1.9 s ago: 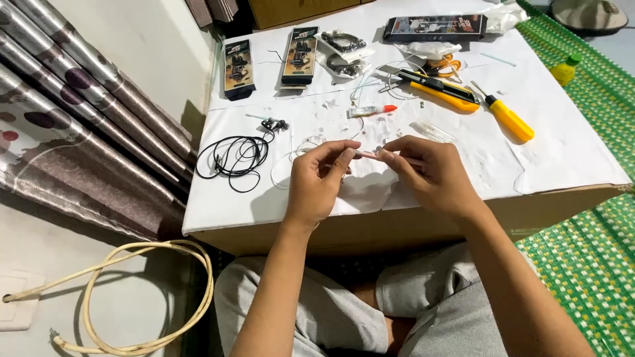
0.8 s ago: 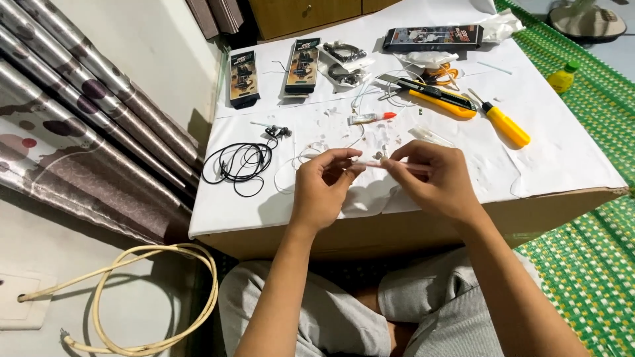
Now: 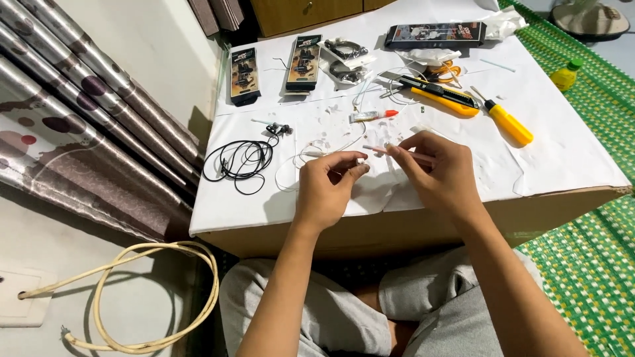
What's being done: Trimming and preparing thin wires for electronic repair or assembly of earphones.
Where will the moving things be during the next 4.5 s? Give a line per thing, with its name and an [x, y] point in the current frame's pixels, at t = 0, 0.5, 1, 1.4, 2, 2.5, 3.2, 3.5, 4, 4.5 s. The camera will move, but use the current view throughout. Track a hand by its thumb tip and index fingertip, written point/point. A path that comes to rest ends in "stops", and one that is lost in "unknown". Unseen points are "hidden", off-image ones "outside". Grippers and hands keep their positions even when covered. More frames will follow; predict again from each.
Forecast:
thin pink stick tool: [398, 154] [395, 161] [398, 164] [394, 165] [397, 170] [396, 167] stops
left hand: [364, 169]/[366, 159] [363, 168]/[367, 159] [362, 170]/[368, 160] [361, 173]/[367, 162] [357, 173]/[366, 158] [360, 164]/[359, 154] [357, 162]/[355, 162] [357, 163]/[355, 163] [355, 156]/[357, 153] [368, 163]/[363, 156]
right hand: [394, 150]/[397, 152] [387, 161]/[390, 164] [387, 163]/[388, 169] [385, 165]/[389, 172] [385, 170]/[388, 177] [390, 166]/[393, 175] [391, 166]/[394, 174] [390, 165]/[394, 173] [391, 164]/[395, 173] [387, 159]/[390, 172]

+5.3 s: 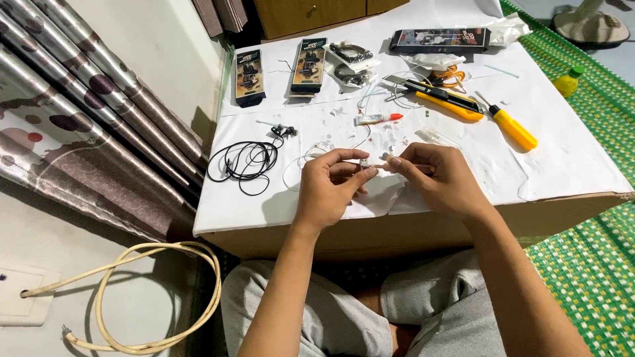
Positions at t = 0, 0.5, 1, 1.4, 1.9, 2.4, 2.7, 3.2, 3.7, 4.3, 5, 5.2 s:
left hand: [373, 172]/[367, 157] [375, 171]/[370, 155] [369, 161]/[369, 154] [361, 152]/[362, 154] [362, 153]/[359, 153] [368, 167]/[364, 154] [364, 163]/[365, 153] [371, 168]/[376, 158] [373, 165]/[377, 156] [376, 160]/[375, 157] [367, 159]/[369, 156] [376, 174]/[375, 172]
right hand: [393, 162]/[395, 175] [391, 162]/[395, 171] [388, 171]/[394, 178] [388, 171]/[392, 176] [393, 167]/[398, 172] [394, 154]/[402, 161] [394, 158]/[401, 162] [392, 156]/[394, 161] [394, 160]/[394, 168] stops

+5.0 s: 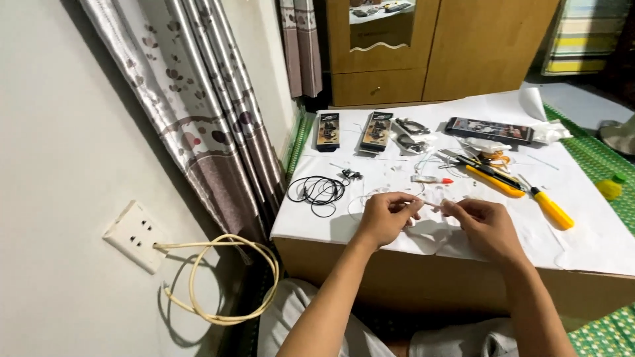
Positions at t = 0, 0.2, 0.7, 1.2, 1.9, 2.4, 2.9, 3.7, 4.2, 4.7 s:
left hand: [419, 205]/[420, 203] [425, 218]/[424, 218] [418, 223]/[422, 212] [417, 218]/[417, 210] [414, 215]/[416, 206] [414, 217]/[418, 209] [417, 220]/[419, 211] [416, 217]/[417, 203] [420, 220]/[420, 211] [421, 215]/[422, 202]
right hand: [448, 208]/[447, 219] [447, 206]/[444, 217] [442, 212]/[441, 221] [438, 215]/[440, 219] [437, 217]/[438, 219] [437, 217]/[439, 221] [439, 220]/[439, 219] [440, 221]/[436, 217] [441, 222]/[437, 218] [448, 216]/[447, 214]

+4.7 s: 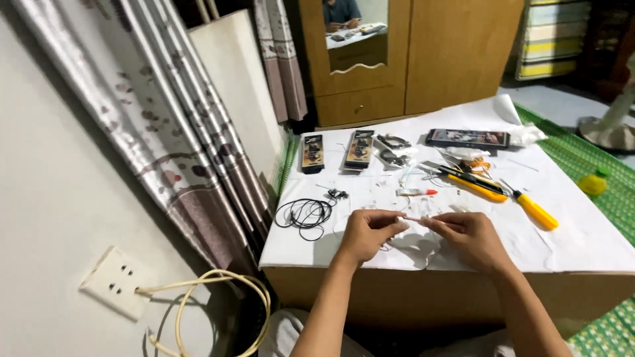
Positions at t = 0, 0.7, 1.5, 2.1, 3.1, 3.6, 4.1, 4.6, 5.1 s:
white wired earphone: [401, 219] [401, 224] [404, 233] [400, 231] [395, 221] [399, 228] [399, 228] [397, 222] [395, 218]
left hand: [403, 228]/[403, 215] [406, 232]/[402, 221] [408, 243]/[404, 232] [404, 241]/[401, 230] [411, 232]/[403, 222] [413, 239]/[405, 229] [415, 236]/[407, 226] [412, 233]/[404, 223] [410, 232]/[404, 215]
right hand: [428, 227]/[429, 224] [423, 229]/[422, 231] [422, 235]/[422, 237] [419, 231]/[428, 244] [424, 226]/[421, 230] [421, 232]/[416, 228] [421, 234]/[415, 231] [423, 233]/[416, 228] [421, 228]/[417, 224]

